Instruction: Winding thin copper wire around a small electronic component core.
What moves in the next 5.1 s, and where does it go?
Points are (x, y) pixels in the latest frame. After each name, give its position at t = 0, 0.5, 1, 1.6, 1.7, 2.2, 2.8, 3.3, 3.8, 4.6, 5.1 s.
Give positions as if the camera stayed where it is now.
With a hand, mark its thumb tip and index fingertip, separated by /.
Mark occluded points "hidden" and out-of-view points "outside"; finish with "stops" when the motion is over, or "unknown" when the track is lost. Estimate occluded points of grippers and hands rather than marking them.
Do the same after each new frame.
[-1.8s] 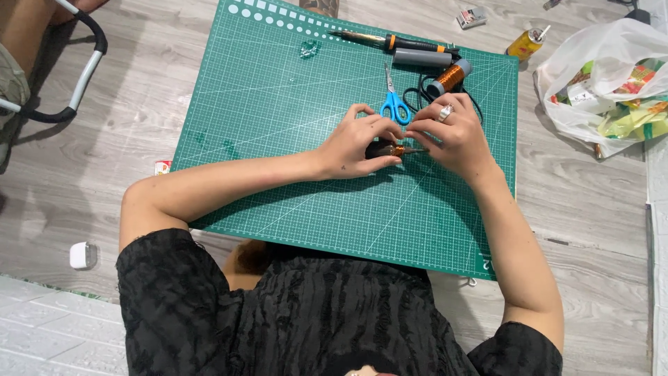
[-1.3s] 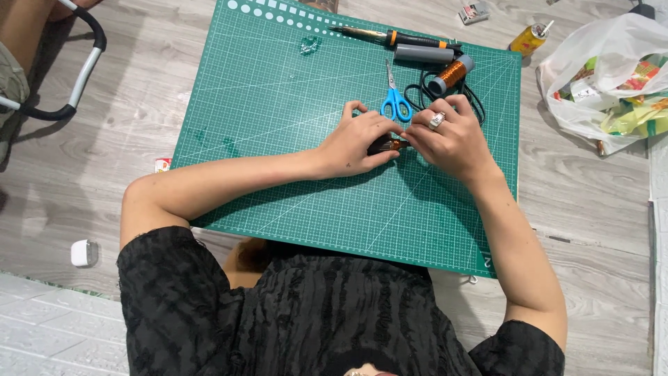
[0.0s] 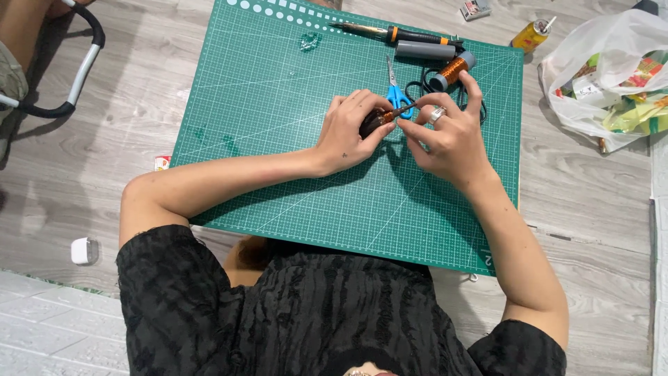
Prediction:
copper-wound motor armature: (376, 121) (376, 123) (375, 132) (380, 161) (376, 172) (361, 192) (359, 193) (358, 192) (359, 194) (367, 177) (365, 184)
left hand: (394, 122)/(393, 110) (396, 123)/(399, 110) (395, 132)/(395, 127) (393, 172)/(405, 168) (393, 190)/(405, 187) (372, 228)/(374, 223) (366, 232)/(370, 229) (364, 236)/(367, 230) (364, 236)/(367, 230) (389, 202)/(389, 197) (379, 221)/(384, 216)
right hand: (408, 120)/(400, 124) (405, 128)/(403, 129) (396, 137)/(396, 134) (393, 134)/(388, 133) (387, 133)/(384, 136) (382, 147)/(379, 151) (363, 159)/(359, 116) (361, 154)/(357, 144) (374, 152)/(368, 129) (395, 143)/(374, 123) (390, 143)/(403, 148)

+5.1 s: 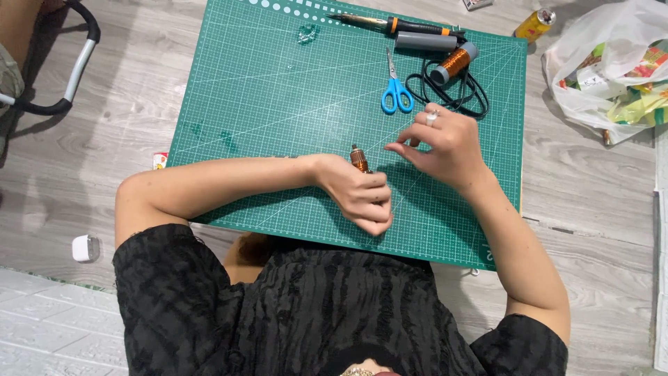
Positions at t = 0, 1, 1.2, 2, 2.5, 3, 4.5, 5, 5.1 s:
copper-wound motor armature: (365, 180) (370, 158) (367, 154) (376, 153) (378, 155) (381, 161) (379, 177) (385, 168) (384, 167)
left hand: (379, 218)/(384, 212) (391, 186)/(409, 190) (390, 178)/(413, 186) (393, 199)/(409, 194) (391, 200)/(404, 197) (390, 203)/(399, 201) (375, 222)/(377, 217) (385, 216)/(387, 208) (385, 216)/(388, 206)
right hand: (391, 138)/(404, 144) (411, 125)/(419, 135) (424, 114)/(425, 126) (428, 107)/(464, 81) (475, 133)/(440, 117) (469, 92)/(455, 119) (410, 123)/(402, 130) (449, 100)/(432, 106) (437, 107)/(426, 112)

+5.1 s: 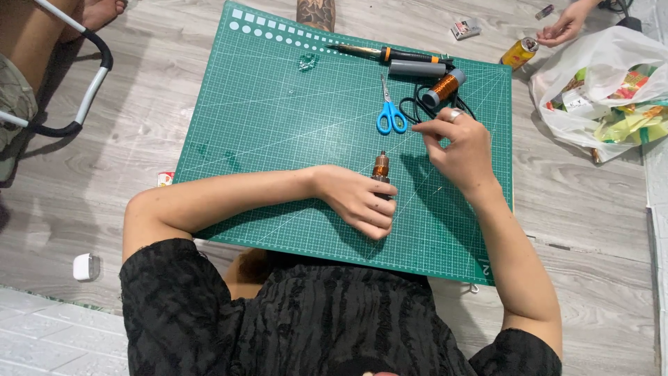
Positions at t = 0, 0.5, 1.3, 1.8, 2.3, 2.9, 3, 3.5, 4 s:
left hand: (381, 231)/(384, 222) (389, 219)/(390, 213) (394, 213)/(401, 208) (388, 221)/(395, 221) (381, 225)/(381, 230) (391, 216)/(392, 210) (390, 217)/(393, 211) (391, 214)/(394, 211) (385, 224)/(384, 225)
right hand: (428, 128)/(418, 133) (454, 119)/(424, 111) (401, 151)/(403, 150) (404, 136)/(399, 138) (395, 142)/(389, 147) (422, 119)/(414, 108) (409, 126)/(395, 120) (399, 149)/(386, 155) (403, 138)/(397, 137)

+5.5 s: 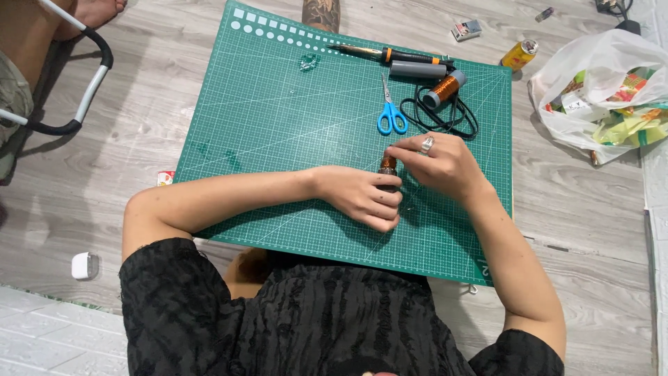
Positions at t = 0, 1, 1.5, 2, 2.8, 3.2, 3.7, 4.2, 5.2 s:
left hand: (389, 222)/(392, 215) (386, 219)/(386, 222) (389, 214)/(391, 214) (389, 218)/(392, 214) (387, 213)/(388, 218) (392, 200)/(394, 204) (390, 206)/(395, 206) (385, 220)/(387, 223) (388, 211)/(387, 213)
right hand: (402, 148)/(392, 152) (451, 117)/(450, 116) (459, 117)/(449, 92) (399, 165)/(378, 135) (463, 114)/(447, 106) (488, 118)/(477, 106) (396, 156)/(381, 132) (401, 140)/(392, 138) (455, 116)/(438, 120)

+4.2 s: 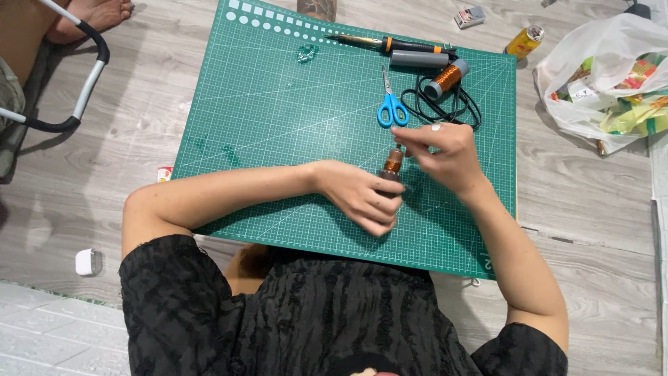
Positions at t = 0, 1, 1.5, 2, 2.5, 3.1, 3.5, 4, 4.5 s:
copper-wound motor armature: (388, 182) (381, 174) (380, 175) (360, 135) (359, 133) (362, 133) (372, 134) (378, 153) (383, 152)
left hand: (386, 215)/(388, 218) (389, 206)/(387, 208) (388, 209)/(388, 210) (398, 159)/(393, 156) (382, 133)/(393, 128) (391, 136)/(385, 126) (398, 141)/(398, 135) (403, 165)/(396, 155) (399, 157)/(396, 147)
right hand: (402, 134)/(392, 132) (457, 109)/(440, 113) (477, 109)/(471, 103) (435, 125)/(408, 130) (405, 143)/(399, 142) (405, 146)/(397, 152) (407, 149)/(399, 149) (409, 134)/(405, 132) (415, 131)/(415, 132)

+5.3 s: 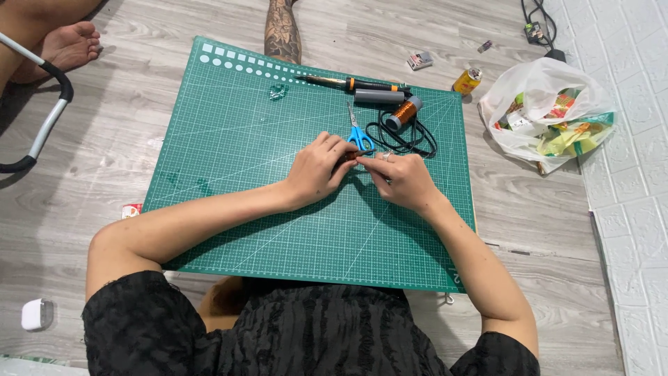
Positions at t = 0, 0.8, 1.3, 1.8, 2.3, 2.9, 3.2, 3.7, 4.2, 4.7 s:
copper-wound motor armature: (334, 161) (348, 167) (345, 177) (343, 168) (343, 166) (347, 168) stops
left hand: (355, 159)/(355, 151) (363, 172)/(365, 162) (363, 187)/(360, 171) (358, 169)/(359, 157) (361, 167)/(365, 151) (363, 172)/(368, 155) (363, 174)/(371, 159) (365, 177)/(371, 162) (366, 181)/(371, 165) (360, 179)/(363, 153)
right hand: (371, 164)/(362, 165) (376, 164)/(365, 158) (376, 159)/(377, 160) (369, 164)/(372, 165) (370, 166)/(364, 168) (371, 166)/(367, 165) (372, 166)/(368, 162) (371, 158)/(372, 154) stops

